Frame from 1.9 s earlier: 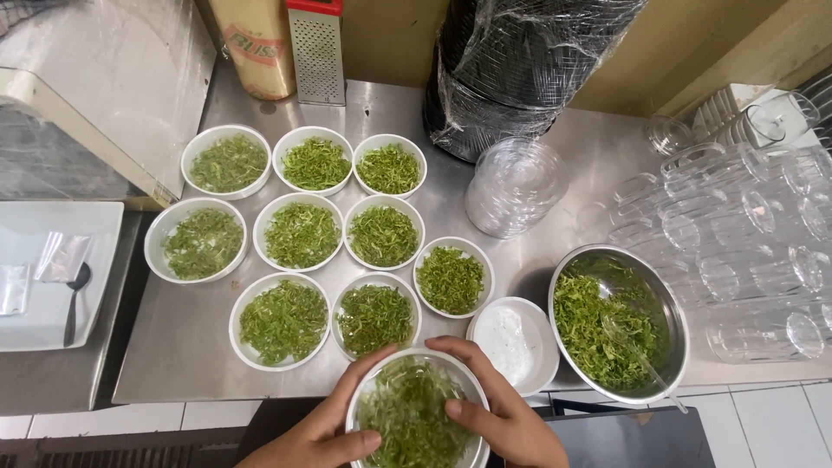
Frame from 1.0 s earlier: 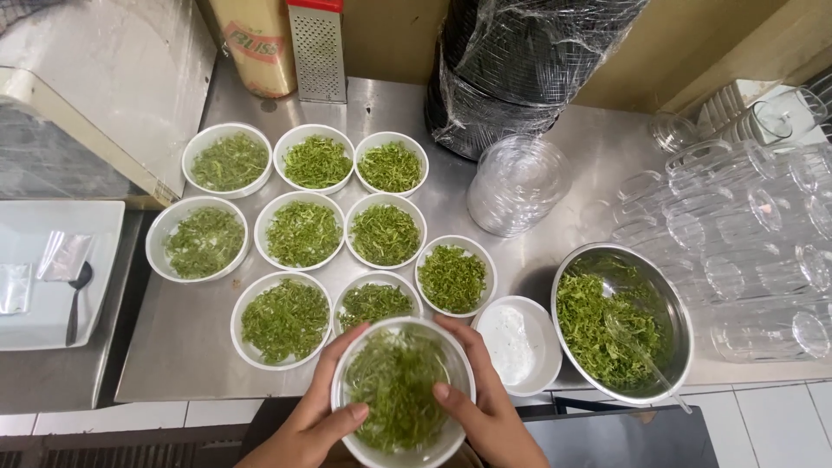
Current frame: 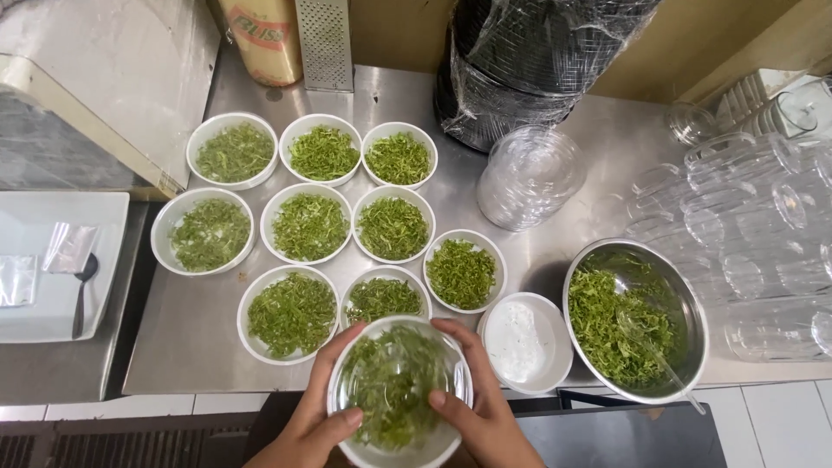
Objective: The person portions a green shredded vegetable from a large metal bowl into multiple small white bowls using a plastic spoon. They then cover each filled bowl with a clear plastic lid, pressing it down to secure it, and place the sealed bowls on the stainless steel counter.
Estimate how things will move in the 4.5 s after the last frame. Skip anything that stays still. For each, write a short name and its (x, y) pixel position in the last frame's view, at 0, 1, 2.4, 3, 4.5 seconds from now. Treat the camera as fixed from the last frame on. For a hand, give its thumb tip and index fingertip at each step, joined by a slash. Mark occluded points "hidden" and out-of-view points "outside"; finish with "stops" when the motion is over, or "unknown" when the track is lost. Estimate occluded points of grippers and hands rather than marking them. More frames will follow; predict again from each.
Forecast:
lidded white bowl of shredded greens: (399, 393) (406, 387) (412, 416) (387, 402) (173, 388)
left hand: (361, 403)/(364, 327) (375, 424)/(363, 339) (371, 423)/(394, 345) (349, 414)/(348, 334) (166, 420)/(105, 400)
right hand: (433, 394)/(433, 326) (442, 386)/(453, 333) (445, 420)/(440, 363) (419, 401)/(423, 355) (322, 409)/(318, 366)

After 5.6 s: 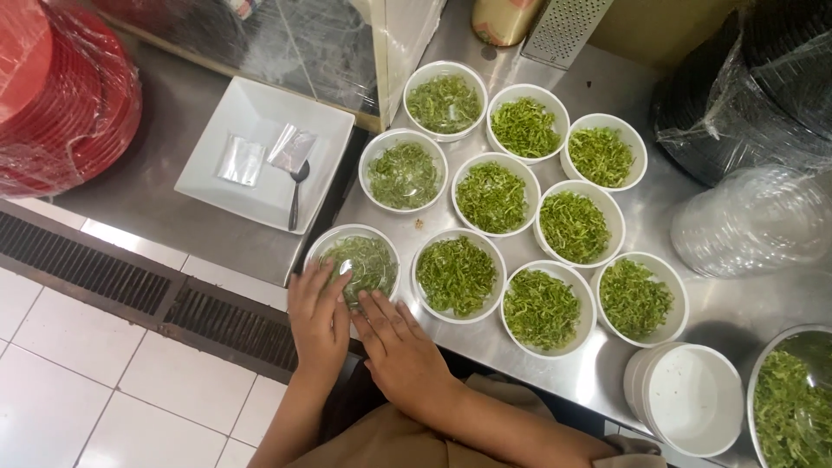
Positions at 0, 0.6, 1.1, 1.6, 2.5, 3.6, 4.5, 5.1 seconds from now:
lidded white bowl of shredded greens: (354, 268) (360, 252) (360, 253) (360, 252) (354, 251) (362, 252) (356, 255) (356, 255)
left hand: (338, 293)/(347, 272) (347, 275)/(358, 253) (345, 281)/(357, 252) (345, 282)/(356, 252) (394, 278)/(405, 239) (375, 248)/(378, 239) (437, 335)/(436, 312) (424, 327)/(424, 314)
right hand: (368, 356)/(352, 309) (376, 338)/(360, 293) (380, 323)/(363, 293) (381, 322)/(363, 292) (379, 333)/(365, 303) (412, 404)/(390, 345) (555, 330)/(550, 297) (829, 250)/outside

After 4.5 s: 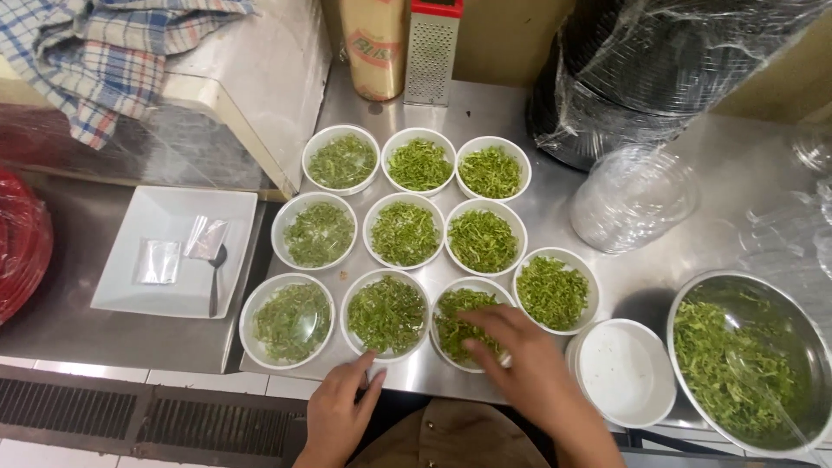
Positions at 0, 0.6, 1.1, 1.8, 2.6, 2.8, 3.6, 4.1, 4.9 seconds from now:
white bowl of shredded greens: (386, 315) (381, 318) (385, 350) (383, 347) (381, 384) (376, 377) (484, 361) (502, 365) (487, 354)
clear plastic lid: hidden hidden hidden (646, 188) (657, 180) (685, 178) (661, 342) (585, 338) (504, 357)
left hand: (381, 377)/(374, 355) (372, 372)/(372, 360) (378, 401)/(373, 394) (364, 382)/(365, 394) (351, 405)/(348, 393) (338, 391)/(335, 371) (446, 344)/(464, 331) (465, 354)/(461, 307) (428, 344)/(460, 318)
right hand: (468, 343)/(459, 313) (687, 205)/(702, 192) (658, 180)/(692, 175) (678, 177)/(693, 170) (706, 160)/(722, 144) (728, 160)/(736, 140) (724, 370)/(754, 364) (608, 376)/(595, 351) (507, 422)/(481, 404)

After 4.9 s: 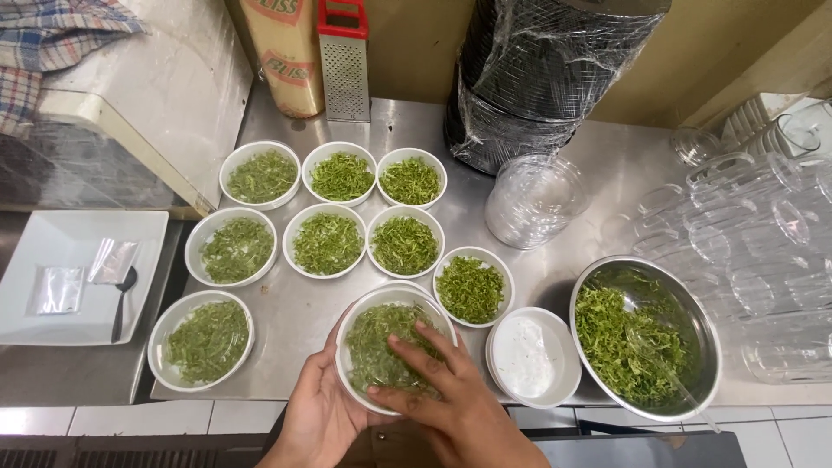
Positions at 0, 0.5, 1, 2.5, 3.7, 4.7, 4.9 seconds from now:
white bowl of shredded greens: (395, 351) (393, 351) (390, 349) (413, 409) (409, 422) (392, 401) (390, 425)
clear plastic lid: (397, 348) (393, 347) (390, 346) (413, 406) (411, 421) (393, 399) (390, 425)
left hand: (333, 346)/(371, 320) (352, 353)/(358, 311) (350, 360)/(346, 312) (379, 379)/(389, 338) (376, 382)/(404, 342) (351, 385)/(377, 336) (357, 404)/(402, 375)
right hand: (401, 411)/(372, 396) (394, 426)/(364, 397) (374, 424)/(383, 347) (431, 371)/(415, 334) (435, 398)/(415, 368) (432, 405)/(421, 372) (420, 428)/(404, 401)

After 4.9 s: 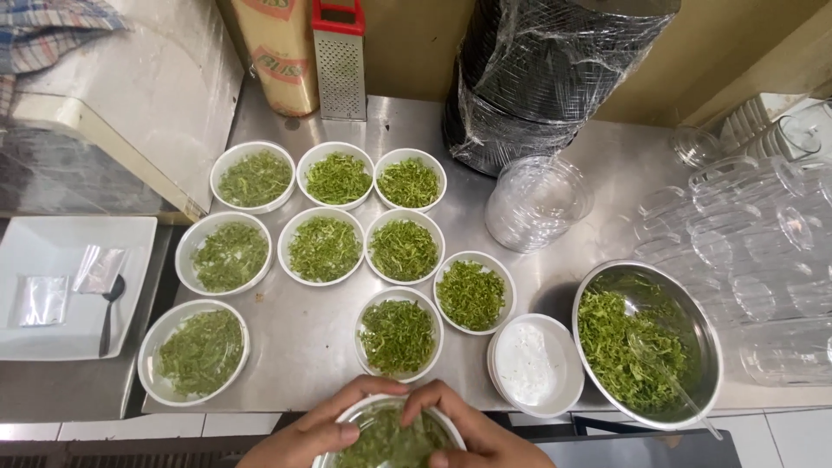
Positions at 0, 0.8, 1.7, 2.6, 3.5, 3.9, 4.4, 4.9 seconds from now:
white bowl of shredded greens: (394, 443) (399, 370) (394, 441) (402, 408) (406, 392) (402, 379) (413, 430) (411, 405)
clear plastic lid: (394, 443) (400, 366) (394, 441) (403, 404) (406, 388) (402, 374) (413, 430) (411, 401)
left hand: (359, 421)/(404, 387) (359, 385)/(346, 317) (365, 410)/(404, 370) (359, 407)/(372, 338) (365, 407)/(358, 327) (385, 427)/(350, 326) outside/(389, 355) (372, 412)/(367, 332)
right hand: (426, 449)/(408, 418) (439, 390)/(446, 352) (434, 435)/(423, 416) (442, 412)/(437, 380) (446, 394)/(445, 369) (439, 390)/(445, 354) (454, 428)/(434, 395) (451, 394)/(442, 367)

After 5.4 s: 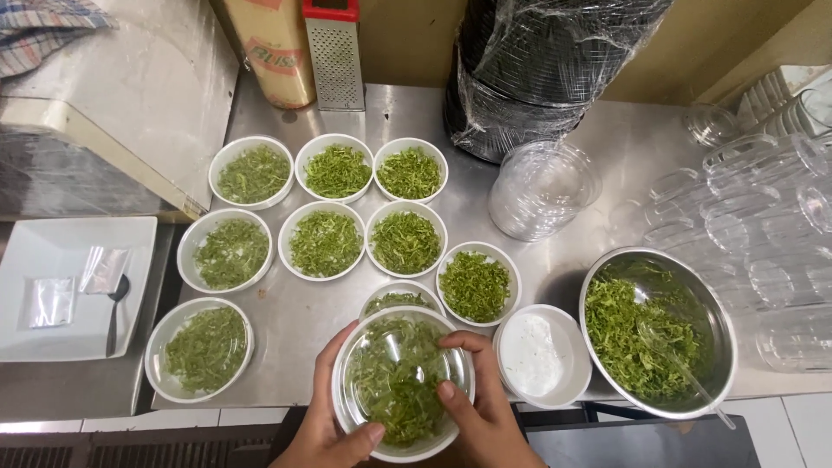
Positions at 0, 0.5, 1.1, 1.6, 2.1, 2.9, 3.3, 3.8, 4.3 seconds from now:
white bowl of shredded greens: (403, 382) (411, 437) (401, 395) (394, 416) (394, 457) (334, 395) (301, 419) (306, 409) (305, 401)
clear plastic lid: (403, 378) (411, 437) (401, 391) (395, 413) (394, 457) (334, 392) (301, 416) (305, 406) (305, 398)
left hand: (379, 425)/(359, 324) outside/(402, 373) (371, 433)/(352, 330) (355, 450)/(366, 345) outside/(406, 396) (314, 430)/(273, 354) (261, 418)/(261, 378) (270, 411)/(269, 377) (339, 448)/(325, 410)
right hand: (445, 383)/(444, 349) (449, 436)/(426, 406) (441, 390)/(440, 354) (440, 402)/(423, 377) (434, 454)/(398, 431) (366, 395)/(371, 373) (327, 427)/(326, 387) (322, 419)/(318, 366) (327, 415)/(321, 363)

